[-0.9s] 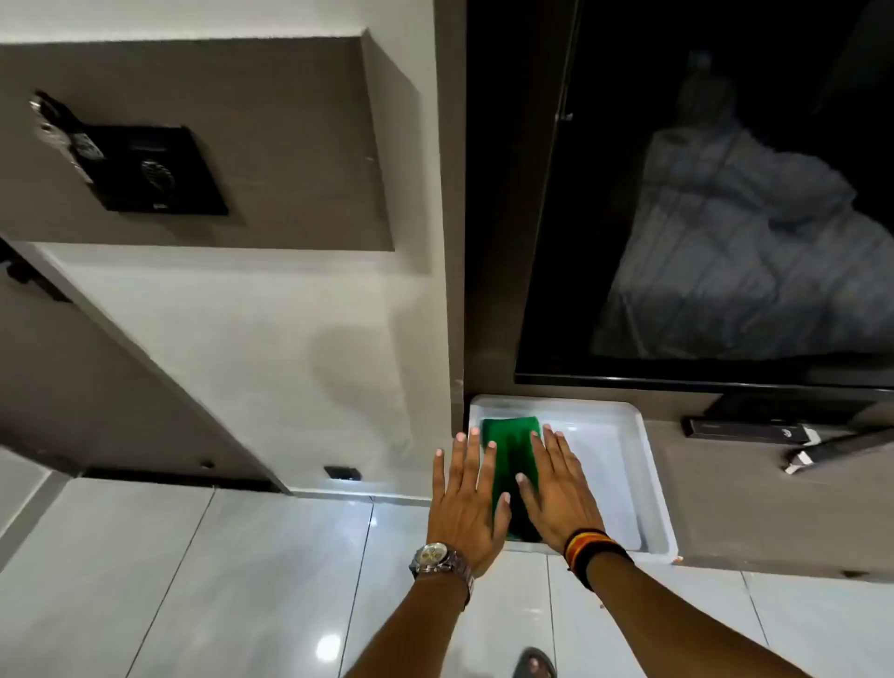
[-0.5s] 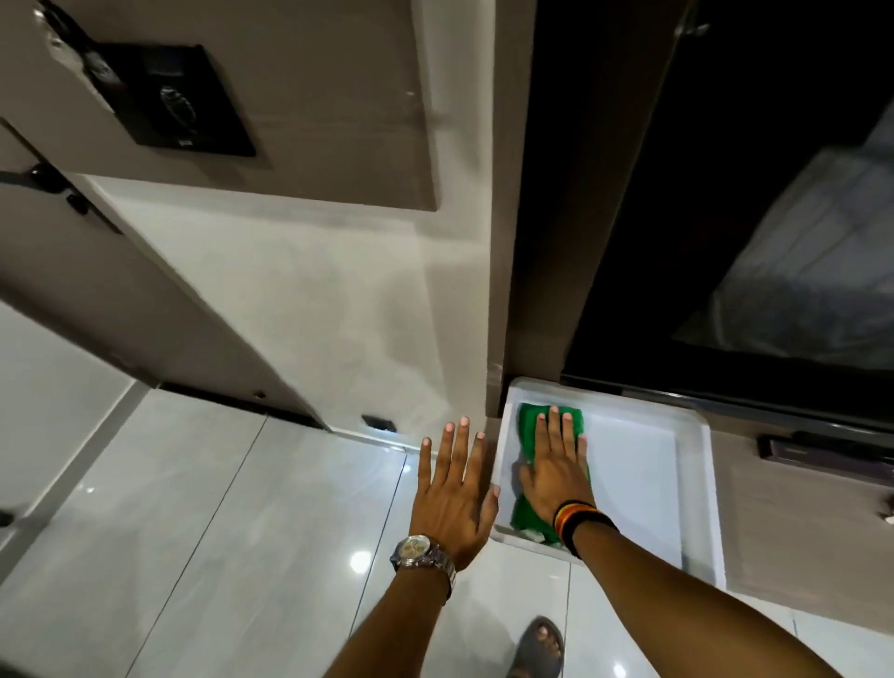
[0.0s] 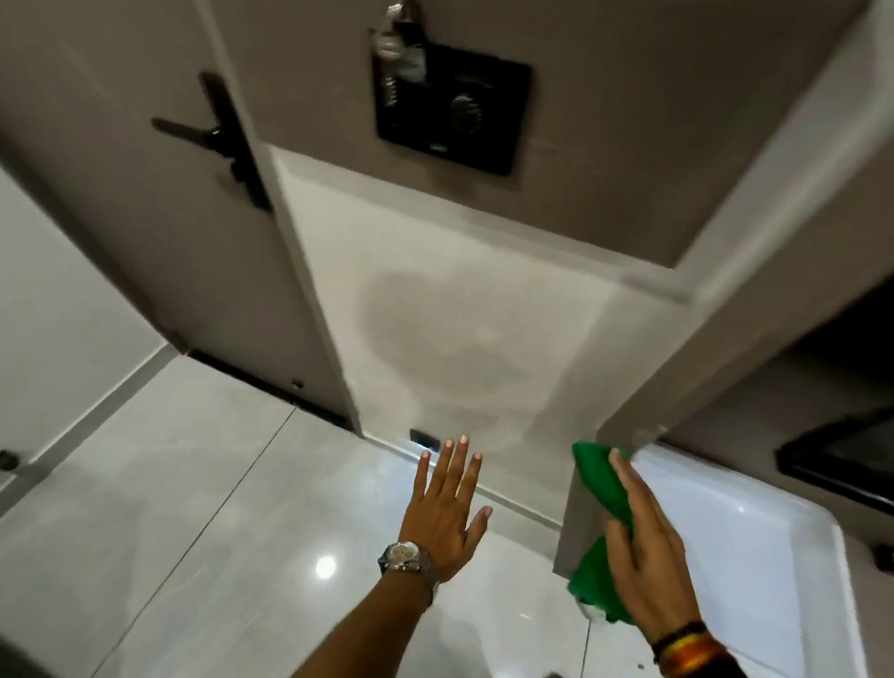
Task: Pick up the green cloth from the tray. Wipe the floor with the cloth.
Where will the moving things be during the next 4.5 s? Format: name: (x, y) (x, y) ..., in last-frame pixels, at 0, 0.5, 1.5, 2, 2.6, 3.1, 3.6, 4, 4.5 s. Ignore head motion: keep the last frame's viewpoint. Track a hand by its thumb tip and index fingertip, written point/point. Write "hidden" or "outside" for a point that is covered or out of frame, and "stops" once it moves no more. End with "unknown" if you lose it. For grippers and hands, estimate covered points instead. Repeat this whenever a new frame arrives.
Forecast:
green cloth: (603, 534) (447, 539) (433, 525) (461, 507) (407, 496) (450, 499) (406, 476) (378, 468) (422, 484)
left hand: (485, 502)/(474, 453) (380, 558)/(363, 529) (381, 519)/(363, 502) (379, 514)/(363, 495) stops
right hand: (617, 520)/(615, 454) (447, 516)/(442, 488) (419, 526)/(418, 505) (456, 505)/(446, 488) (405, 494)/(386, 484) (446, 500)/(435, 483) (401, 473)/(387, 461) (376, 466)/(360, 457) (416, 482)/(403, 470)

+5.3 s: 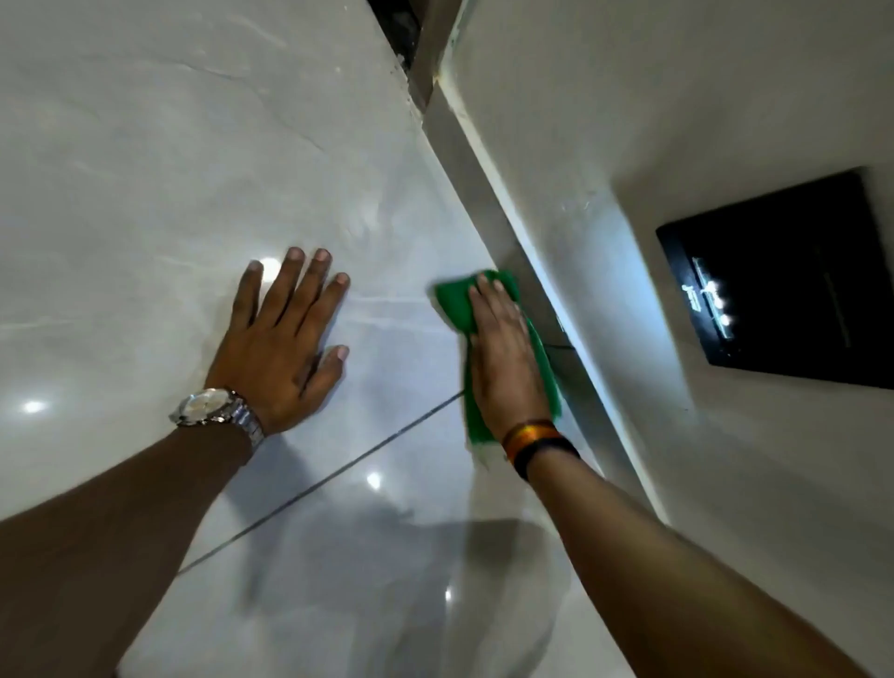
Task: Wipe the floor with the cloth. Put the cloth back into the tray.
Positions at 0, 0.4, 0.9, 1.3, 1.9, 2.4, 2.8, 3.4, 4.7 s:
green cloth: (500, 355) (482, 312) (583, 519) (477, 306) (515, 391) (425, 263) (577, 542) hidden hidden
left hand: (334, 338)/(328, 265) (337, 341)/(332, 267) (336, 341)/(331, 267) (337, 342)/(334, 266) (336, 337)/(331, 264) (338, 341)/(337, 270) (382, 476)/(383, 404) unknown
right hand: (492, 342)/(483, 285) (468, 297)/(461, 244) (576, 508)/(575, 455) (464, 289)/(454, 232) (498, 376)/(496, 324) (388, 247)/(410, 186) (570, 539)/(585, 480) unknown

